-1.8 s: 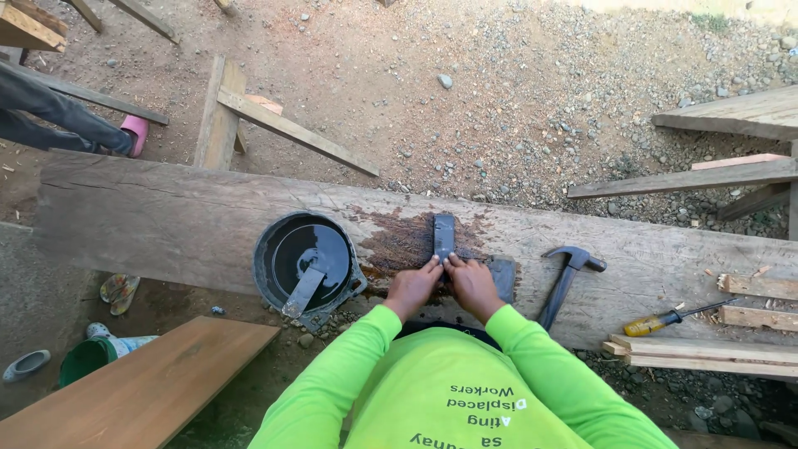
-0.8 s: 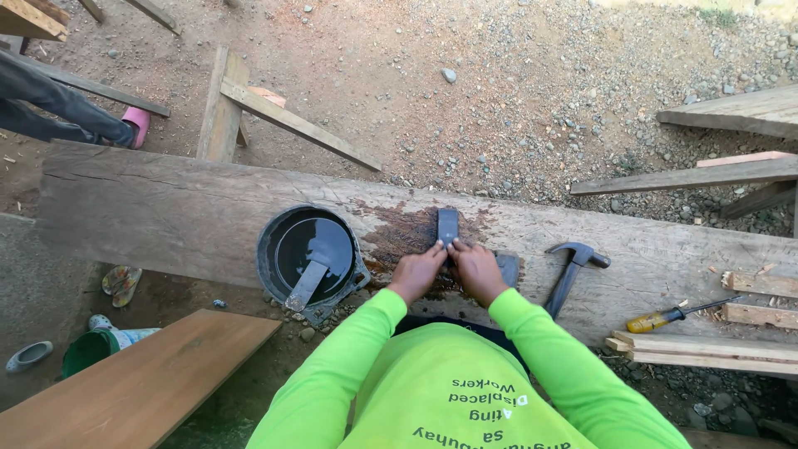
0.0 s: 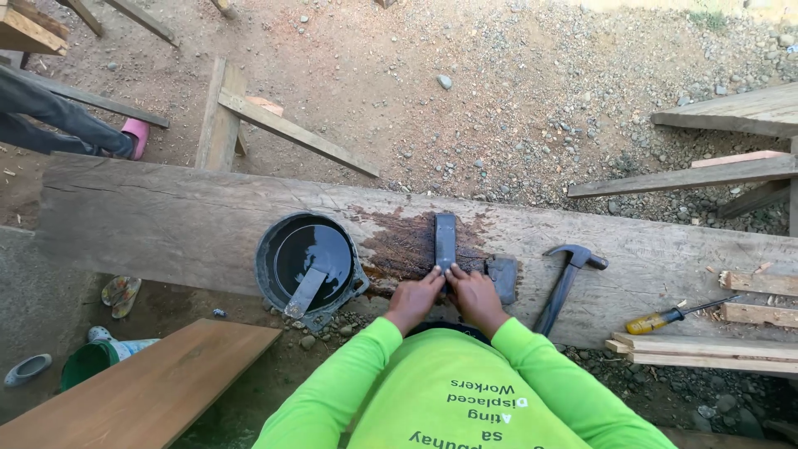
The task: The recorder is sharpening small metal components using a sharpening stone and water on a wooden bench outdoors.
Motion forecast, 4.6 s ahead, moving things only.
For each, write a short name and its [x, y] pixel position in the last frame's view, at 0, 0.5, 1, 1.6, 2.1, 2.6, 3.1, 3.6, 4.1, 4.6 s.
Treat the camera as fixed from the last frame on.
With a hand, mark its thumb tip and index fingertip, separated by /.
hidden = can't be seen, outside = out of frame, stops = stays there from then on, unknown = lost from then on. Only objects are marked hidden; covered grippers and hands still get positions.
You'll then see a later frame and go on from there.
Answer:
small metal blade: [444, 273] [443, 277] [445, 275] [446, 254] stops
left hand: [432, 284]/[439, 275] [432, 287]/[438, 278] [436, 293]/[441, 278] [437, 270]/[442, 259] [371, 236]/[368, 233] [311, 219]/[316, 224] [346, 217]/[351, 222] [316, 221]/[320, 226] [381, 210]/[389, 218] [411, 213]/[414, 213]
right hand: [452, 296]/[447, 271] [449, 300]/[446, 274] [452, 296]/[447, 272] [453, 271]/[449, 253] [454, 271]/[450, 245] stops

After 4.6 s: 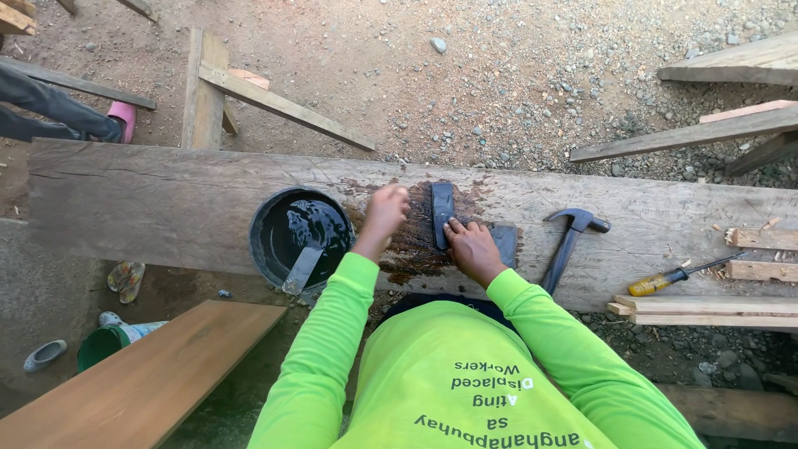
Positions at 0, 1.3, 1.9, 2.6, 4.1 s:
left hand: [405, 191]/[409, 191] [429, 235]/[430, 223] [444, 263]/[442, 236] [441, 262]/[441, 240] [436, 236]/[440, 217]

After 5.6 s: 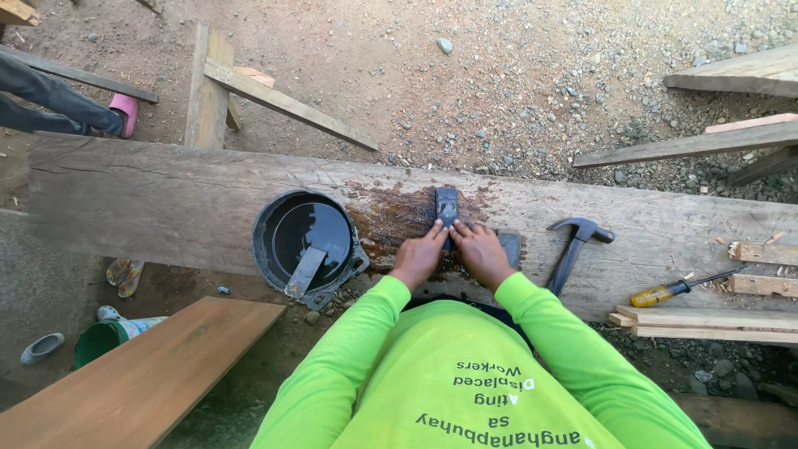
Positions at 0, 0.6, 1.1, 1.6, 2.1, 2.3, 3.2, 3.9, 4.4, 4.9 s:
small metal blade: [446, 228] [445, 249] [444, 249] [444, 247] [445, 241] [444, 222] [443, 223] [443, 249] [442, 242] [443, 239]
left hand: [439, 243]/[443, 226] [430, 263]/[441, 247] [434, 266]/[441, 250] [434, 265]/[441, 247] [435, 260]/[441, 243] [431, 238]/[441, 222] [431, 241]/[439, 225] [429, 266]/[439, 249] [431, 261]/[437, 246] [433, 259]/[440, 243]
right hand: [457, 251]/[452, 227] [453, 275]/[450, 249] [453, 275]/[450, 250] [455, 269]/[450, 248] [456, 263]/[449, 240] [454, 243]/[449, 220] [453, 244]/[448, 223] [455, 272]/[448, 250] [453, 265]/[448, 243] [456, 260]/[449, 236]

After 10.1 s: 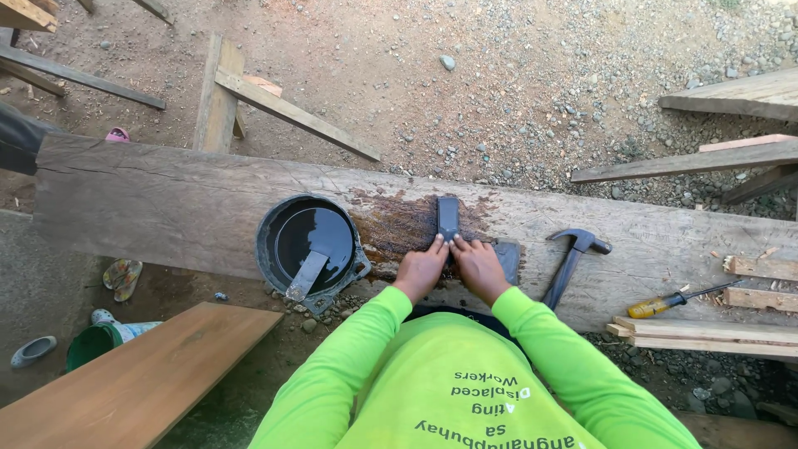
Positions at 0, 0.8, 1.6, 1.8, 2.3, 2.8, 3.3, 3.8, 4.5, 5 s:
right hand: [456, 263]/[453, 242] [457, 280]/[452, 258] [457, 270]/[453, 248] [457, 265]/[453, 241] [457, 257]/[453, 236] [457, 257]/[454, 237] [463, 270]/[458, 249] [460, 277]/[456, 255] [463, 257]/[456, 238] [464, 272]/[456, 252]

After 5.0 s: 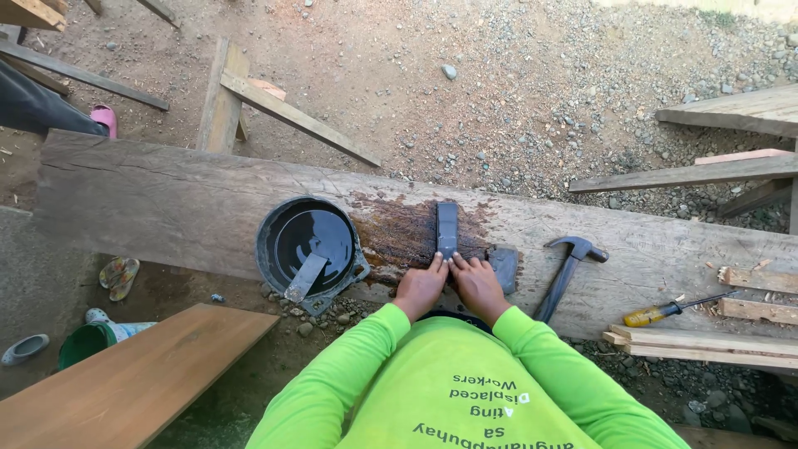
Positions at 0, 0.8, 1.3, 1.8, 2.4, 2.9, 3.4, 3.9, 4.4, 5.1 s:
small metal blade: [446, 261] [447, 257] [445, 261] [446, 250] [447, 249] [445, 260] [446, 259] [447, 248] [448, 244] [448, 257]
left hand: [432, 278]/[442, 257] [432, 271]/[441, 253] [433, 276]/[442, 258] [432, 270]/[440, 255] [435, 264]/[442, 248] [431, 276]/[441, 259] [434, 273]/[442, 257] [433, 270]/[442, 251] [434, 261]/[443, 244] [434, 275]/[444, 257]
right hand: [459, 280]/[451, 260] [457, 279]/[452, 257] [456, 282]/[450, 261] [456, 270]/[452, 251] [459, 266]/[452, 247] [457, 281]/[451, 260] [455, 280]/[451, 260] [460, 268]/[452, 247] [457, 263]/[452, 243] [456, 278]/[452, 258]

